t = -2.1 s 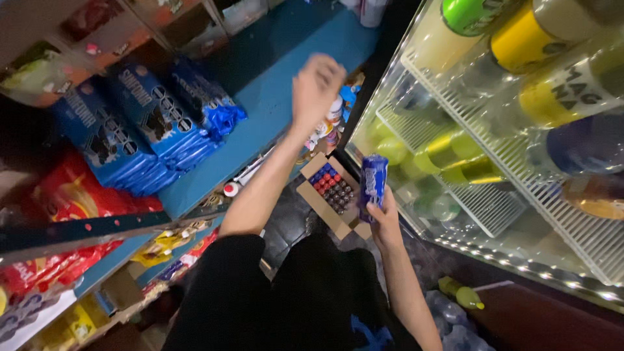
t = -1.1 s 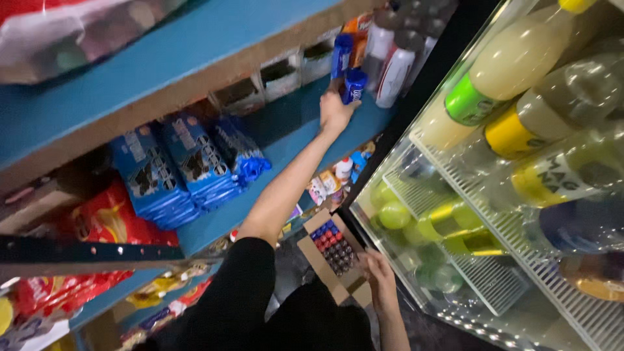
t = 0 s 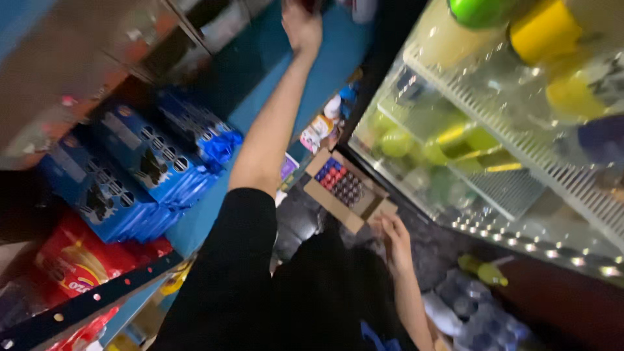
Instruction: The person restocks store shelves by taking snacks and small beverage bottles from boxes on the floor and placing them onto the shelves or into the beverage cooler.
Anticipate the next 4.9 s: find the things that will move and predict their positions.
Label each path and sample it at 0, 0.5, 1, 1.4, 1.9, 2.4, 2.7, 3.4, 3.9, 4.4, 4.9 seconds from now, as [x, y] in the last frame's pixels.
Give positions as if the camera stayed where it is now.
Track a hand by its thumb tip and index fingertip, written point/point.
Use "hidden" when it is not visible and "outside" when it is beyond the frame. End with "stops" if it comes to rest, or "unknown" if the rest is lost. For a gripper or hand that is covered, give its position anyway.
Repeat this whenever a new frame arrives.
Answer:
right hand: [382, 219]/[381, 213] [395, 221]/[392, 214] [410, 246]/[405, 240] [408, 260]/[407, 254] [367, 222]/[366, 211] [358, 207]/[352, 189] [357, 211]/[355, 191] [359, 204]/[354, 195] [362, 208]/[359, 200] [359, 202]/[354, 197] [360, 206]/[358, 200]

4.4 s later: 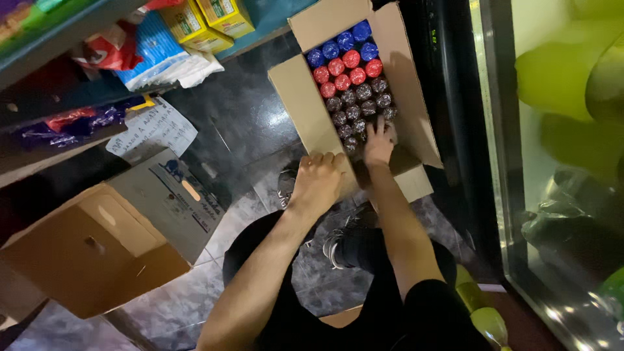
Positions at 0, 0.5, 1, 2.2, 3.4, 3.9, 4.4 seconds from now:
left hand: [342, 174]/[338, 165] [338, 179]/[336, 164] [340, 221]/[340, 211] unknown
right hand: [373, 136]/[370, 122] [371, 143]/[373, 132] [383, 184]/[395, 167] unknown

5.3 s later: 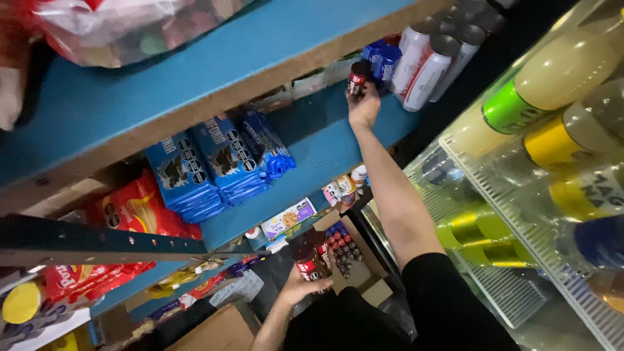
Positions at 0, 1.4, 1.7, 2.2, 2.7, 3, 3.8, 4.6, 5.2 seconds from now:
brown and red cookie roll pack: [320, 252] [341, 243] [352, 239] [367, 181] [368, 89] [367, 83] [367, 86] stops
brown and red cookie roll pack: [307, 263] [325, 254] [334, 250] [321, 250] [312, 263] [307, 267] [305, 270] [336, 245] [361, 185]
left hand: [331, 282]/[326, 253] [345, 274]/[340, 246] [351, 274]/[347, 243] [349, 270]/[338, 235] [332, 278]/[331, 248] [325, 283]/[324, 247] [322, 287]/[316, 258] [350, 244]/[347, 231] [329, 246]/[331, 235]
right hand: [348, 92]/[360, 83] [354, 218]/[356, 211] [344, 254]/[350, 237] [355, 195]/[372, 178] [357, 96]/[371, 88] [356, 94]/[370, 87] [357, 106]/[374, 97] [347, 265]/[349, 250] [354, 202]/[367, 186]

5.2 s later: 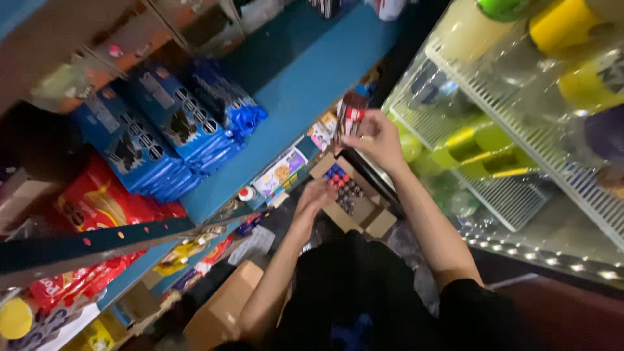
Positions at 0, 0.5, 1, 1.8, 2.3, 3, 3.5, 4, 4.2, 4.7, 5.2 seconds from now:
brown and red cookie roll pack: [349, 121] [351, 4] [349, 3] hidden hidden hidden hidden hidden hidden hidden hidden
brown and red cookie roll pack: hidden hidden hidden hidden hidden hidden hidden [352, 214] [358, 216] [384, 235] [390, 227]
left hand: [327, 192]/[327, 180] [313, 210]/[317, 204] [310, 214]/[313, 204] [351, 235]/[346, 226] [356, 233]/[354, 227] [339, 215]/[341, 213] [336, 216]/[338, 215] [335, 218]/[336, 217] [338, 219]/[337, 216] [376, 246]/[362, 222] [380, 241]/[376, 211]
right hand: [344, 141]/[356, 121] [342, 18]/[358, 6] [339, 22]/[358, 2] [380, 147]/[382, 137] [376, 227]/[377, 220] [358, 218]/[346, 210] [353, 221]/[343, 214] [356, 222]/[349, 216] [360, 227]/[354, 215] [383, 251]/[371, 231] [387, 240]/[368, 203]

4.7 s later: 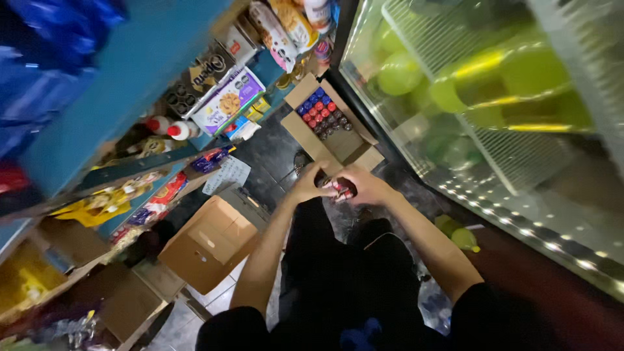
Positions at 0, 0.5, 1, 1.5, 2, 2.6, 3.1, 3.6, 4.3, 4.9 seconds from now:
brown and red cookie roll pack: [343, 188] [325, 202] [286, 126] outside outside outside outside stops
brown and red cookie roll pack: hidden hidden [286, 86] [251, 94] [255, 120] [245, 128] [261, 123] [283, 137] outside outside
brown and red cookie roll pack: hidden [308, 182] [278, 118] [246, 122] [253, 141] [243, 148] [250, 138] [271, 146] [229, 157] [213, 166]
left hand: [337, 197]/[327, 165] [330, 201]/[334, 158] [305, 130]/[296, 95] [278, 123]/[261, 90] [277, 148]/[266, 115] [267, 153]/[258, 120] [270, 140]/[269, 117] [291, 155]/[293, 125] [241, 160]/[263, 120] [236, 159]/[240, 126]
right hand: [344, 204]/[333, 179] [325, 212]/[303, 160] [293, 136]/[311, 97] [277, 30]/outside outside outside outside [278, 144]/[289, 116] outside outside

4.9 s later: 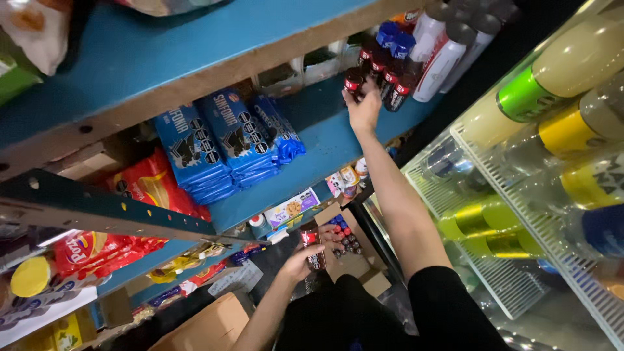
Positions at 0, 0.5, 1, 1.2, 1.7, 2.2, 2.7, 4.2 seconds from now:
brown and red cookie roll pack: [353, 86] [355, 77] stops
brown and red cookie roll pack: [312, 247] [312, 248] [312, 257] [313, 255] [324, 241] [349, 241] [373, 140] [371, 85]
left hand: [333, 243]/[333, 225] [329, 250]/[334, 231] [324, 257]/[330, 238] [327, 254]/[325, 236] [342, 245]/[338, 236] [359, 256]/[354, 231] [351, 247]/[346, 231] [339, 253]/[341, 247]
right hand: [344, 90]/[366, 76] [348, 89]/[365, 83] [351, 81]/[365, 77] [350, 82]/[364, 77] [355, 156]/[364, 144] [345, 245]/[348, 230] [366, 143]/[379, 131] [360, 97]/[374, 93]

